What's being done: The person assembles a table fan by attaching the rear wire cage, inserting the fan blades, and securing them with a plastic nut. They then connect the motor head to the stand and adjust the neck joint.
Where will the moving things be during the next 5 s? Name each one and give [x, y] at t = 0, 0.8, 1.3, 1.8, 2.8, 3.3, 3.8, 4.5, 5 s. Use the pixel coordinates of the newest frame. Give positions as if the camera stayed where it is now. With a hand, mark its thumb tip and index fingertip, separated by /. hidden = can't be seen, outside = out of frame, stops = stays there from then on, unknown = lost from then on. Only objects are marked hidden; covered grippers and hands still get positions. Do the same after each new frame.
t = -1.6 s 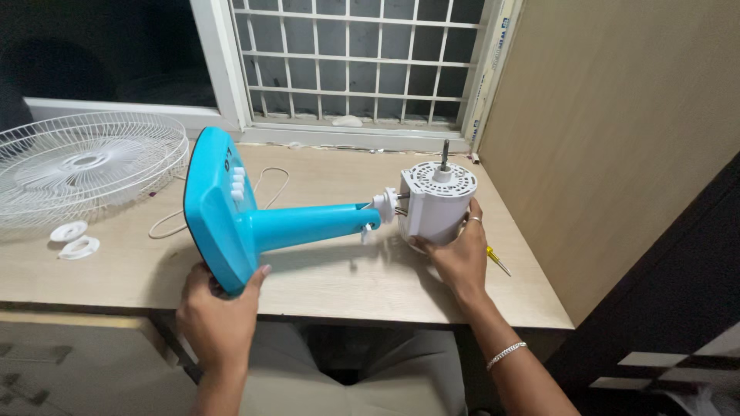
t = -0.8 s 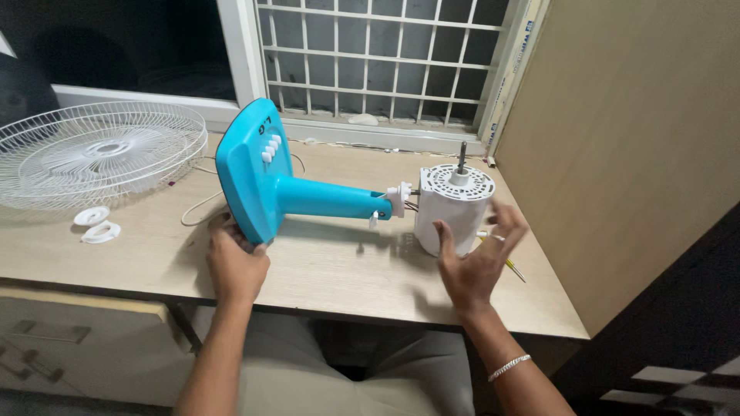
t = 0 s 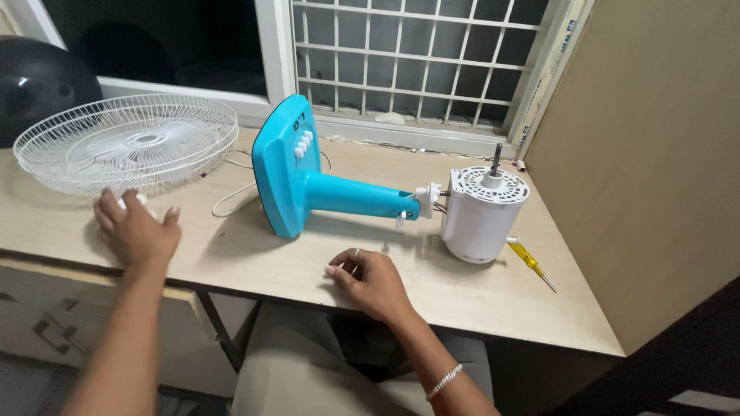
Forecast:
white rear wire cage: [143, 140] [146, 146] [158, 161] [169, 171] [158, 167] [116, 141] [39, 121] outside [247, 4]
white front wire cage: [135, 165] [137, 167] [144, 189] [154, 194] stops
left hand: [174, 213]/[131, 196] [175, 205]/[154, 175] [179, 212]/[195, 187] [103, 178]/[86, 181] [60, 199]/[54, 210] outside outside outside [133, 70]/[133, 106]
right hand: [328, 270]/[332, 269] [330, 273]/[333, 271] [328, 272]/[332, 270] [327, 273]/[331, 272] [185, 236]/[208, 199] [169, 199]/[190, 172] [151, 213]/[171, 142] [227, 122]/[227, 104] [332, 91]/[333, 99]

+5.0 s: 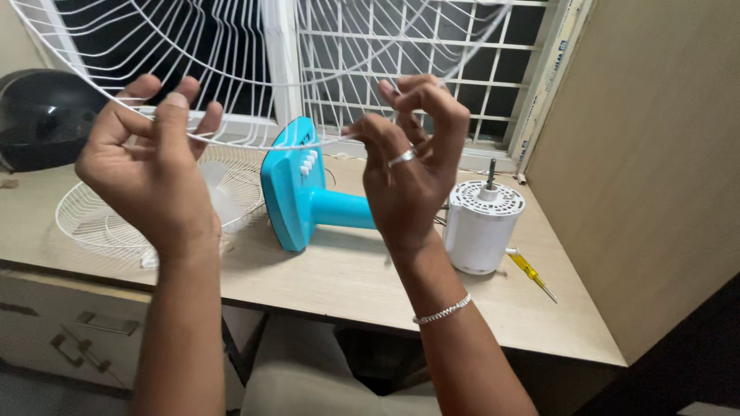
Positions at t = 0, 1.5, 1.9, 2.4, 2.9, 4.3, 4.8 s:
white rear wire cage: [272, 40] [486, 179] [484, 168] [485, 174] [486, 177] [486, 190] [488, 192]
left hand: [174, 101]/[174, 132] [343, 199]/[369, 193] [384, 217]/[379, 186] [378, 209]/[376, 192] [366, 205]/[371, 187] [375, 208]/[386, 197] [372, 209]/[380, 198]
right hand: [346, 114]/[347, 121] [675, 194]/[625, 187] [635, 207]/[615, 198] [654, 211]/[619, 218] [637, 223]/[628, 222] [615, 220]/[657, 227] [616, 217]/[664, 229]

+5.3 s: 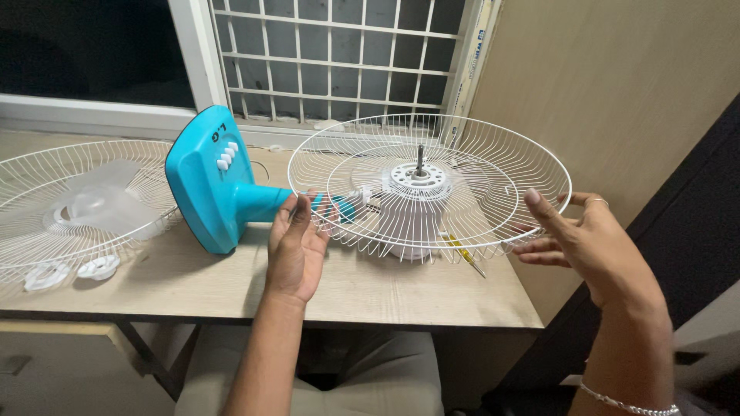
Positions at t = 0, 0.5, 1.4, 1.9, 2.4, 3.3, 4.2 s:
left hand: [300, 203]/[308, 189] [294, 200]/[308, 182] [296, 194]/[308, 185] [293, 194]/[292, 179] [313, 201]/[299, 190] [316, 205]/[299, 197] [226, 244]/[218, 238]
right hand: [533, 192]/[573, 201] [543, 213]/[571, 214] [546, 237]/[555, 254] [541, 241]/[556, 256] [544, 232]/[559, 245] [543, 230]/[559, 240] [260, 307]/[254, 305]

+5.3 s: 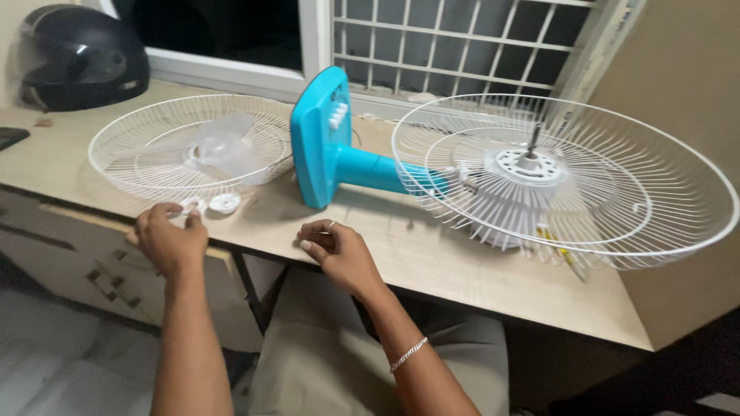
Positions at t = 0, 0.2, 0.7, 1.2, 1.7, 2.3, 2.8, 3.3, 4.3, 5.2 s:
white plastic ring nut: [188, 208] [188, 214] [192, 221] [225, 208] [517, 183] [595, 113] [559, 112] [536, 143] [535, 160] [532, 159]
left hand: [193, 217]/[180, 211] [196, 216]/[183, 220] [201, 225]/[191, 226] [231, 208]/[227, 209] [471, 183]/[478, 193] [559, 136]/[573, 98] [550, 99]/[527, 116] [530, 122]/[516, 129] [528, 150]/[524, 143] [315, 141]/[322, 155]
right hand: [305, 245]/[304, 234] [318, 242]/[317, 236] [322, 244]/[319, 240] [353, 265]/[352, 259] [474, 224]/[488, 164] [586, 139]/[585, 94] [565, 109]/[564, 99] [542, 137]/[535, 131] [530, 169]/[526, 156] [534, 172]/[539, 158]

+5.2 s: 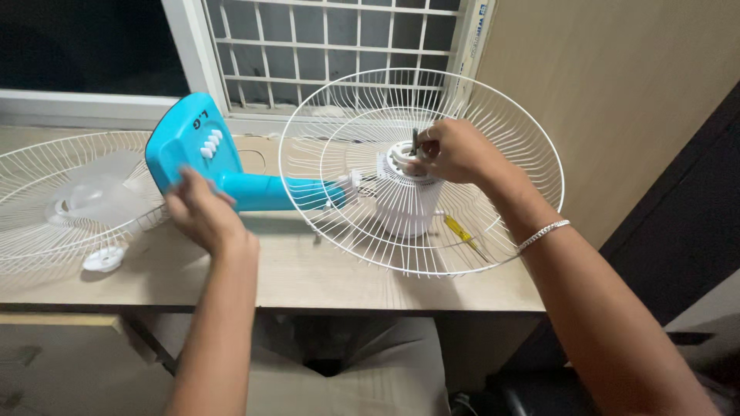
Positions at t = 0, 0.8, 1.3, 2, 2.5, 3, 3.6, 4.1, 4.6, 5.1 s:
blue fan stand with white motor: [295, 193] [295, 193] [307, 194] [308, 194] [307, 195] [306, 197] [316, 187] stops
left hand: [185, 169]/[199, 182] [319, 178]/[332, 186] [354, 177]/[374, 183] [332, 188]/[300, 207] [346, 186]/[347, 182] [344, 192]/[337, 176] [337, 124]/[348, 115] [407, 162]/[411, 148] [403, 166]/[412, 146] [398, 167]/[391, 155]
right hand: [419, 168]/[423, 153] [412, 175]/[416, 146] [406, 171]/[407, 147] [409, 177]/[411, 153] [408, 177]/[409, 151] [430, 170]/[415, 146] [426, 168]/[414, 147] [421, 174]/[420, 148] [421, 175]/[419, 147] [434, 188]/[420, 152]

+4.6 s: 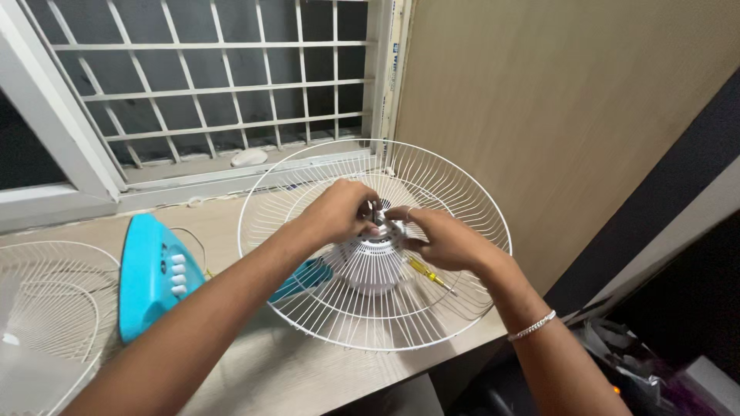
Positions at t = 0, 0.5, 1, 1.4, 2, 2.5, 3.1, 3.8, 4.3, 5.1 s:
left hand: [373, 235]/[375, 210] [370, 239]/[358, 225] [369, 242]/[370, 215] [372, 232]/[367, 215] [368, 231]/[367, 204] [368, 233]/[360, 213] [362, 241]/[358, 218] [360, 250]/[356, 210] [361, 250]/[362, 216] [359, 231]/[364, 216]
right hand: [399, 250]/[388, 218] [414, 260]/[391, 225] [407, 261]/[383, 225] [395, 250]/[385, 220] [396, 251]/[386, 225] [393, 241]/[377, 212] [391, 238]/[373, 207] [390, 221]/[369, 198] [391, 226]/[368, 214] [386, 235]/[377, 222]

